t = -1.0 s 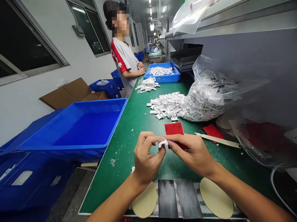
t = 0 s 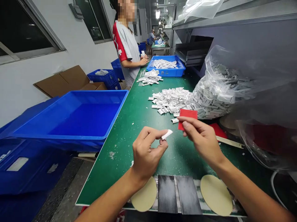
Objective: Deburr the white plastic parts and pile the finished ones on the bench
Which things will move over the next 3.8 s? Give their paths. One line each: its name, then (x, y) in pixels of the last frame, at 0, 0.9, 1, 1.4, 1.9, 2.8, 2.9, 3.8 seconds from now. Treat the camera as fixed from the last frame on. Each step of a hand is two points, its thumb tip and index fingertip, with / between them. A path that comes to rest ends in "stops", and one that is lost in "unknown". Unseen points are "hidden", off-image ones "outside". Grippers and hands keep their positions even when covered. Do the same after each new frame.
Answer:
red sanding pad: (187, 119) (193, 119) (211, 109) (182, 117) (187, 115) (290, 42) (287, 67) (185, 125)
small white plastic part: (167, 134) (178, 129) (180, 128) (180, 128) hidden hidden hidden hidden
small white plastic part: (132, 163) (132, 163) (132, 163) (132, 163) (135, 172) (158, 128) (160, 132) (162, 133)
left hand: (162, 138)/(169, 133) (149, 121)/(148, 117) (148, 120)/(147, 116) (130, 114)/(130, 108) (136, 174)/(142, 165) (161, 130)/(167, 128) (162, 132)/(167, 130) (164, 136)/(165, 135)
right hand: (183, 127)/(176, 121) (189, 118)/(188, 123) (201, 112)/(197, 114) (176, 131)/(176, 120) (179, 126)/(180, 119) (222, 89)/(248, 59) (222, 91)/(238, 70) (183, 126)/(178, 122)

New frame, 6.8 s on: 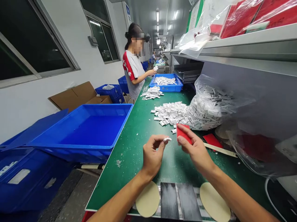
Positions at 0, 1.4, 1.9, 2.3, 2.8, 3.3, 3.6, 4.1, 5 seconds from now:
red sanding pad: (184, 133) (185, 134) (177, 143) (187, 175) (188, 135) (184, 142) (189, 138) (182, 140) (193, 132)
small white plastic part: (167, 139) (173, 151) (169, 151) (169, 145) (174, 152) (170, 154) (173, 144) (173, 147) (177, 150)
left hand: (167, 142)/(168, 140) (176, 148)/(175, 152) (174, 145)/(172, 150) (172, 142)/(170, 145) (178, 149)/(175, 152) (176, 147)/(173, 155) (170, 141)/(176, 144) (175, 149)/(174, 146) (173, 153)/(175, 153)
right hand: (180, 141)/(179, 127) (182, 137)/(176, 133) (178, 146)/(172, 144) (190, 176)/(173, 176) (185, 138)/(177, 134) (179, 151)/(174, 144) (180, 145)/(176, 144) (186, 141)/(176, 137) (187, 137)/(181, 133)

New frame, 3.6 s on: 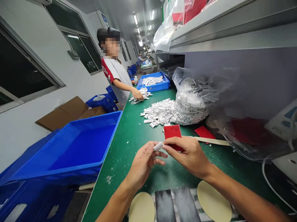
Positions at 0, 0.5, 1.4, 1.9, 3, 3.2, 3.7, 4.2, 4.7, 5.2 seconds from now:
red sanding pad: (173, 136) (165, 140) (178, 128) (172, 135) (174, 132) (173, 134) (175, 131) (182, 126) (181, 125) (175, 131)
small white plastic part: (158, 146) (159, 149) (163, 152) (158, 149) (157, 150) (149, 143) (151, 144) (154, 146) (151, 146) (148, 144)
left hand: (155, 143)/(162, 146) (161, 152)/(161, 148) (160, 157)/(160, 157) (158, 152)/(148, 138) (158, 152)/(151, 144) (150, 143)/(147, 136) (149, 141)/(150, 142) (154, 151)/(151, 154) (152, 151)/(147, 154) (148, 146)/(150, 140)
right hand: (164, 147)/(161, 145) (168, 141)/(160, 139) (171, 136)/(166, 132) (164, 147)/(159, 143) (166, 138)/(163, 133) (165, 139)/(162, 135) (168, 138)/(163, 133) (175, 129)/(170, 123) (172, 131)/(168, 127) (166, 139)/(161, 136)

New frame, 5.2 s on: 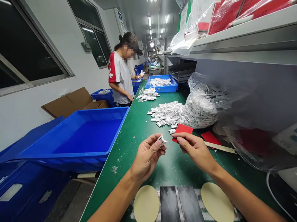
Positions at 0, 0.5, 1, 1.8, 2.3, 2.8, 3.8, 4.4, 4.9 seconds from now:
red sanding pad: (183, 133) (186, 133) (181, 137) (189, 142) stops
small white plastic part: (162, 140) (164, 142) (168, 144) (165, 142) hidden hidden hidden hidden hidden
clear plastic bag of white parts: (203, 103) (203, 103) (203, 103) (203, 103) (195, 107) (197, 106) (202, 103) stops
pile of white plastic parts: (167, 113) (167, 113) (167, 113) (167, 113) (167, 113) (167, 113) (164, 112) (160, 115) (161, 117)
left hand: (163, 141)/(163, 136) (162, 141)/(164, 136) (165, 143)/(165, 141) (165, 142)/(165, 138) (163, 140)/(163, 139) (159, 138)/(159, 134) (179, 122)/(172, 111) (155, 118)/(152, 113) (149, 110)/(148, 108)
right hand: (178, 137)/(171, 135) (185, 137)/(176, 128) (183, 136)/(175, 130) (193, 128)/(187, 123) (201, 101)/(199, 91) (209, 107)/(214, 100) (169, 105)/(173, 103) (166, 103)/(169, 101) unknown

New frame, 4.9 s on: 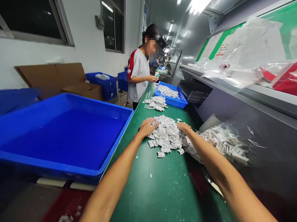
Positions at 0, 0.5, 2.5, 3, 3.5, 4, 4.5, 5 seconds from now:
pile of white plastic parts: (166, 134) (170, 135) (165, 135) (164, 137) (161, 138) (155, 154) (154, 168) (153, 174)
left hand: (157, 124)/(156, 119) (157, 121)/(155, 118) (158, 124)/(157, 118) (163, 122)/(163, 115) (172, 163)/(172, 152) (152, 142)/(151, 133) (157, 139)/(157, 130) (154, 142)/(154, 135)

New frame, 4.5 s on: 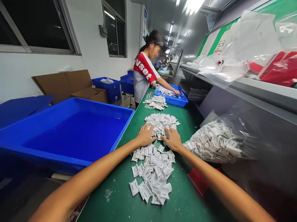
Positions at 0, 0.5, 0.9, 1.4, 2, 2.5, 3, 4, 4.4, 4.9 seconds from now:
pile of white plastic parts: (155, 165) (153, 170) (154, 169) (153, 172) (153, 171) (153, 177) stops
left hand: (156, 137)/(156, 129) (152, 140)/(153, 133) (157, 131)/(158, 124) (159, 140)/(160, 134) (160, 142)/(160, 135) (157, 136)/(158, 128) (159, 126)/(158, 119) (157, 115)/(156, 112) (155, 126)/(154, 122) (147, 160)/(148, 145)
right hand: (163, 138)/(165, 130) (163, 148)/(163, 138) (161, 130)/(163, 123) (166, 136)/(167, 131) (164, 134)/(165, 129) (163, 144)/(164, 135) (167, 129)/(169, 123) (162, 132)/(163, 124) (169, 138)/(170, 130) (168, 154)/(169, 144)

